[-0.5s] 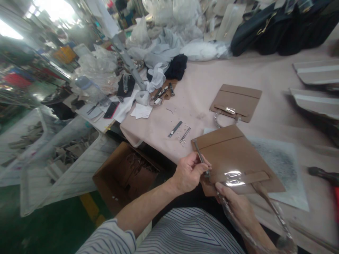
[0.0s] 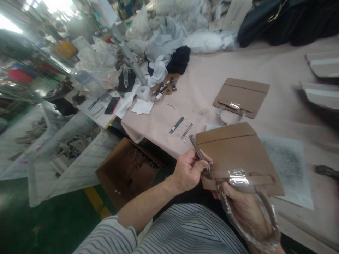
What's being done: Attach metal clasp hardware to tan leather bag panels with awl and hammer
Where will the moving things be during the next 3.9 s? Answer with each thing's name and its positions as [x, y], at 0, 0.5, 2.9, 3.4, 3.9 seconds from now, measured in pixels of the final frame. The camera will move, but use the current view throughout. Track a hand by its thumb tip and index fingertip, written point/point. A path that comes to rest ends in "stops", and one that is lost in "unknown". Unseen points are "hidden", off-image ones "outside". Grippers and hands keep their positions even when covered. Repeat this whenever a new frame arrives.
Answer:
tan leather bag panel with handle and clasp: [237, 159] hidden [236, 161] [238, 145] [234, 148]
round-shafted metal punch: [199, 154] [196, 155] [197, 155] [210, 138] [211, 144]
left hand: [209, 161]/[208, 159] [205, 162]/[203, 158] [206, 165]/[206, 159] [213, 147]/[214, 145] [213, 151]/[214, 148]

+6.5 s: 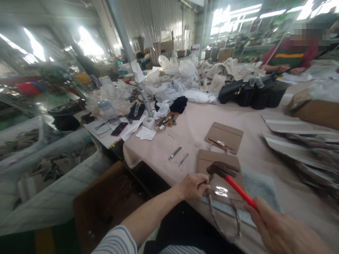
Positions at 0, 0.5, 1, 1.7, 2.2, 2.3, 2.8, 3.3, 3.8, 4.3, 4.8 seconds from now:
tan leather bag panel with handle and clasp: [220, 175] [221, 175] [223, 176] [223, 175] [225, 175] [225, 175] [219, 176] [218, 177] [216, 180] [216, 176] [210, 168]
round-shafted metal punch: [208, 181] [208, 178] [208, 178] [200, 168] [220, 171] [218, 170] [215, 172] [214, 172] [216, 174] [215, 173] [217, 166]
red-handled claw hammer: hidden hidden [312, 224] [311, 235] stops
left hand: [208, 185]/[208, 184] [207, 185]/[209, 183] [209, 186]/[210, 183] [210, 174]/[208, 173] [232, 179]/[229, 179] [228, 177]/[227, 178] [226, 181]/[225, 181] [225, 181]/[224, 182] [228, 184]/[226, 185] [227, 184]/[224, 185] [222, 175]/[223, 173]

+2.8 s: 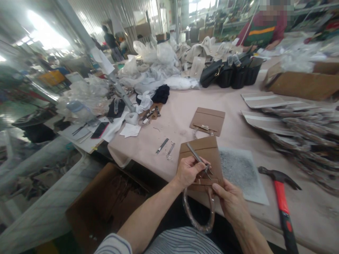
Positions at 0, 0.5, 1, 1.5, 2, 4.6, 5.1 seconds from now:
tan leather bag panel with handle and clasp: [201, 159] [200, 161] [199, 163] [199, 160] [193, 153] stops
round-shafted metal punch: [197, 157] [195, 157] [197, 158] [197, 158] [200, 151] [209, 163] [209, 164]
left hand: [206, 164]/[207, 163] [204, 164]/[205, 165] [207, 166]/[207, 167] [207, 166]/[206, 167] [205, 157]/[205, 156] [209, 172]/[207, 172] [209, 171]/[209, 170]
right hand: [212, 183]/[210, 183] [211, 185]/[207, 175] [211, 187]/[206, 178] [210, 183]/[205, 174] [205, 173]/[204, 169] unknown

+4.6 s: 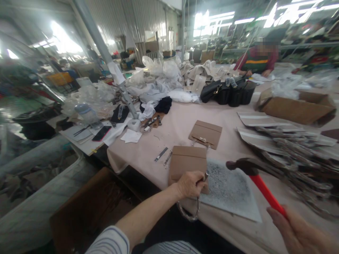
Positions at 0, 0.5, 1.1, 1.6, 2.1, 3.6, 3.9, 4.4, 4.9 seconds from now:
tan leather bag panel with handle and clasp: [188, 166] [189, 166] [190, 167] [190, 166] [198, 167] [199, 170] stops
round-shafted metal punch: [206, 176] [205, 178] [157, 139] [150, 144] stops
flat metal chisel: [161, 154] [161, 154] [161, 154] [161, 154] [161, 154] [161, 154] [164, 151] [179, 163] [189, 174]
left hand: [205, 185]/[203, 185] [205, 185]/[205, 183] [164, 143]/[164, 149] [170, 167]/[171, 164] [193, 183]/[190, 182] [168, 150]/[166, 148] [168, 148]/[166, 146] [182, 162]/[179, 159] [194, 179]/[192, 177]

